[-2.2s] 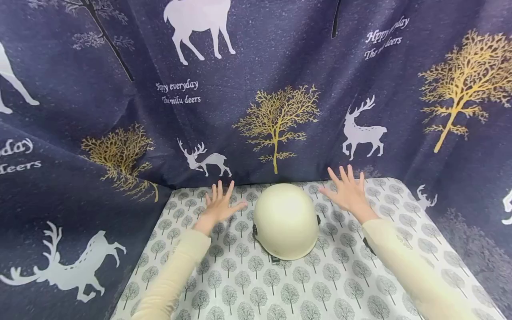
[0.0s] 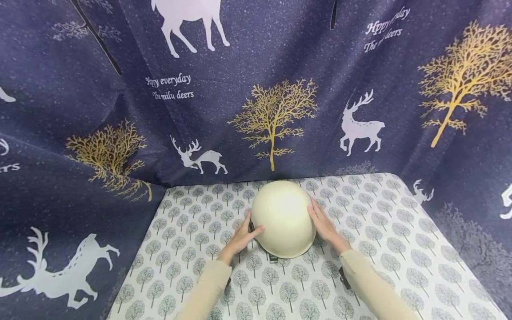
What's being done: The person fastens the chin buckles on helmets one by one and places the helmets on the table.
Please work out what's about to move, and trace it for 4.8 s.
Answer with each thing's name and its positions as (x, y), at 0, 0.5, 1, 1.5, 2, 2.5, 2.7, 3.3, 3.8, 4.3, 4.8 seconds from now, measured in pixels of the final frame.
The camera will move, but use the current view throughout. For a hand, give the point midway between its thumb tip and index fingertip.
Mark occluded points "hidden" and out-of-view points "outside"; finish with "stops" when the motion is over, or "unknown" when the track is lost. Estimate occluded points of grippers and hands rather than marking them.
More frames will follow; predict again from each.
cream helmet with black lining and chin strap: (283, 219) (284, 220) (275, 218) (263, 209) (268, 206) (273, 205) (275, 205) (280, 210) (285, 214) stops
left hand: (255, 219) (256, 217) (250, 210) (242, 193) (253, 186) (260, 186) (260, 186) (271, 189) (283, 193) (290, 197) (290, 197)

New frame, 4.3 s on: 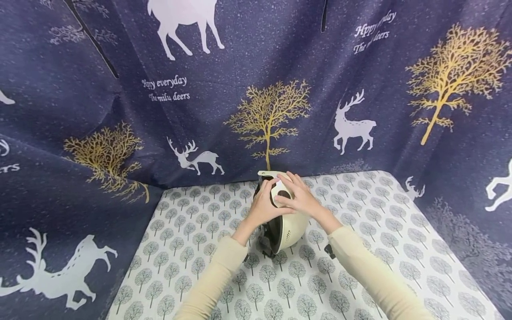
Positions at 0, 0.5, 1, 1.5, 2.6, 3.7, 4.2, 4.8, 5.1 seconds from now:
left hand: (286, 194) (285, 195) (284, 196) (281, 200) (282, 201) (260, 208) (254, 215) (256, 219) (256, 219)
right hand: (275, 185) (275, 187) (276, 189) (275, 191) (282, 190) (289, 190) (292, 190) stops

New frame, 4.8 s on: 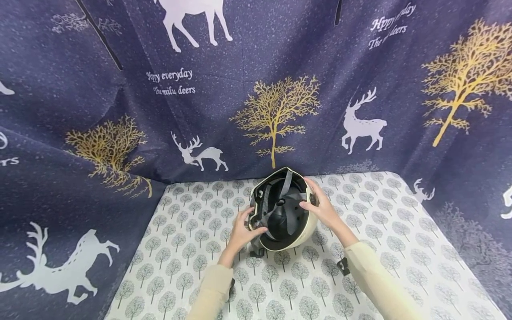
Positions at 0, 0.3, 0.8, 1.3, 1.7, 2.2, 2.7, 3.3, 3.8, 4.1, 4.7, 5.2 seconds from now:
left hand: (259, 218) (260, 218) (255, 217) (259, 216) (264, 215) (269, 214) (266, 211) (260, 209) (259, 207) (259, 207) (257, 206) (254, 204)
right hand: (302, 190) (301, 191) (300, 190) (307, 190) (312, 193) (317, 198) (316, 203) (308, 202) (312, 199) (312, 197) (311, 192) (302, 193)

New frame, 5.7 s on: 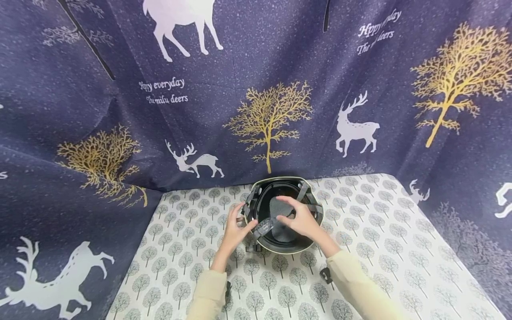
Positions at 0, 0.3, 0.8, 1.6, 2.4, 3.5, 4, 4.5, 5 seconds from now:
left hand: (249, 212) (246, 213) (246, 212) (248, 211) (246, 206) (244, 205) (242, 207) (242, 206) (239, 202)
right hand: (276, 208) (264, 217) (257, 224) (255, 234) (258, 242) (259, 235) (257, 247) (259, 248) (259, 242)

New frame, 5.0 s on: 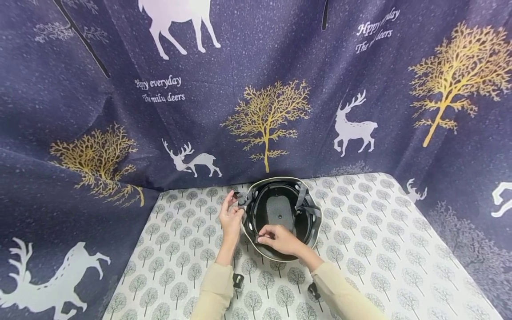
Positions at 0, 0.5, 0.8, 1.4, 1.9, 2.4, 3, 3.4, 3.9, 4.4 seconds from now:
left hand: (236, 202) (239, 201) (236, 200) (236, 201) (233, 201) (233, 199) (232, 197) (233, 197) (240, 196) (250, 200)
right hand: (257, 241) (259, 237) (260, 237) (259, 236) (260, 235) (261, 235) (260, 234) (260, 228) (262, 214) (261, 209)

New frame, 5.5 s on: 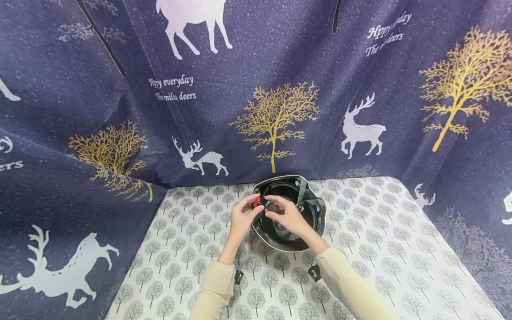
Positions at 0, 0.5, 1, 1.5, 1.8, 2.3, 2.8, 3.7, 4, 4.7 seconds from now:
left hand: (260, 201) (262, 201) (263, 200) (264, 205) (266, 208) (268, 214) (268, 213) (265, 214) (262, 210) (267, 210)
right hand: (264, 205) (265, 205) (270, 206) (273, 204) (275, 209) (275, 213) (274, 211) (278, 214) (281, 209) (275, 204)

